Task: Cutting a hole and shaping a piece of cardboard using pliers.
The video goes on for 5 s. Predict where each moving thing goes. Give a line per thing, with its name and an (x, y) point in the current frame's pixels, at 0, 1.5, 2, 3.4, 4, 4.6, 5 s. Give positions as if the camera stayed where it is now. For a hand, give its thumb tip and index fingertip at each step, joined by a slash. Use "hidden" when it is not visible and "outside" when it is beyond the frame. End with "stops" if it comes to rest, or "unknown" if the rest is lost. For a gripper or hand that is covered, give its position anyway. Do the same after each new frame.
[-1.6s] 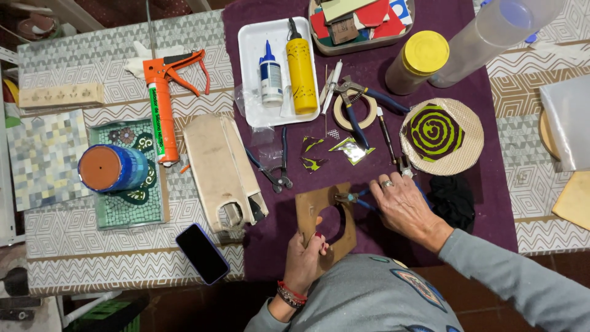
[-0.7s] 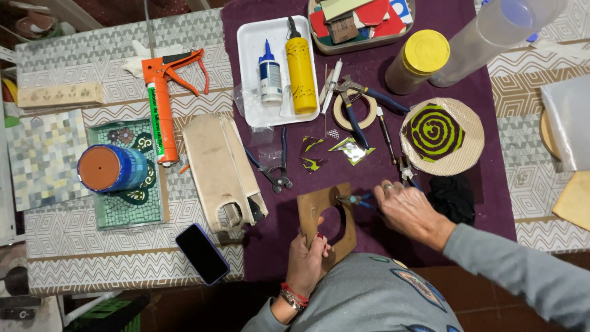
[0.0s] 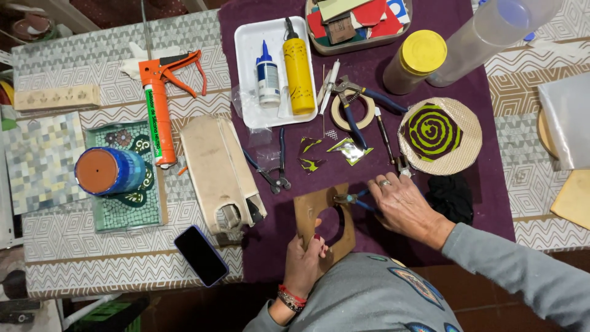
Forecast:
right hand: (381, 209)/(373, 179) (381, 198)/(375, 179) (380, 209)/(377, 183) (392, 203)/(384, 189) (386, 207)/(389, 191) (381, 214)/(389, 195) (378, 212)/(389, 203)

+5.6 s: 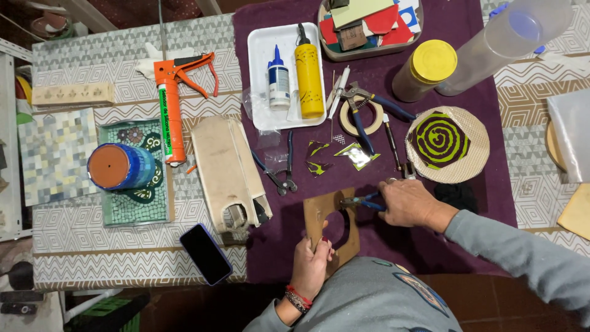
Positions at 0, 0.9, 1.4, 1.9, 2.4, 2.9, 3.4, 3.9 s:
right hand: (384, 212)/(391, 200) (390, 205)/(390, 195) (390, 204)/(388, 189) (391, 201)/(387, 188) (392, 198)/(387, 186) (391, 194)/(386, 184) (391, 191)/(385, 183) (387, 190)/(377, 177)

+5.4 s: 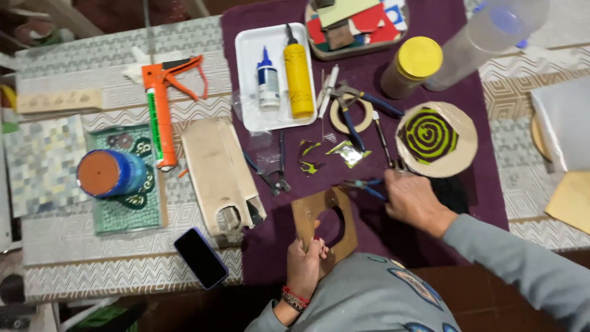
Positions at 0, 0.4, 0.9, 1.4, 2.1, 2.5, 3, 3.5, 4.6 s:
blue-handled pliers: (366, 186) (360, 200) (361, 206) (372, 207) (369, 208) (360, 196) stops
left hand: (317, 242)/(322, 223) (318, 242)/(324, 229) (317, 243)/(324, 228) (315, 244)/(321, 229) (319, 244)/(317, 237) (320, 234)/(326, 239) (321, 233)/(327, 224) (324, 234)/(328, 237) (331, 244)/(325, 246)
right hand: (394, 199)/(396, 182) (384, 208)/(383, 191) (386, 212)/(384, 195) (378, 203)/(361, 212) (380, 227)/(383, 226) (380, 194)/(379, 186) (377, 196)/(376, 185) (374, 197)/(374, 185) (376, 191)/(379, 185)

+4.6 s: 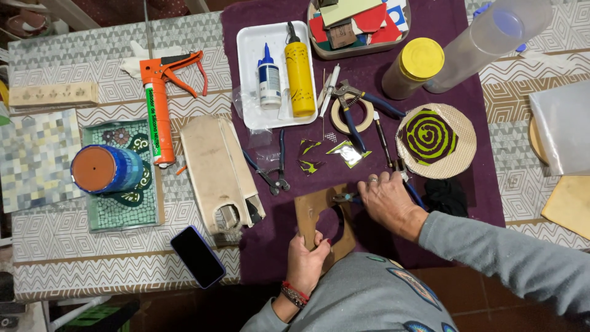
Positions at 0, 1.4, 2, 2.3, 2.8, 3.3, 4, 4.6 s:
right hand: (372, 192)/(375, 186) (369, 185)/(366, 179) (372, 180)/(373, 181) (386, 192)/(383, 183) (381, 201)/(377, 193) (377, 206)/(375, 195) (377, 199)/(377, 196) (376, 201)/(377, 191)

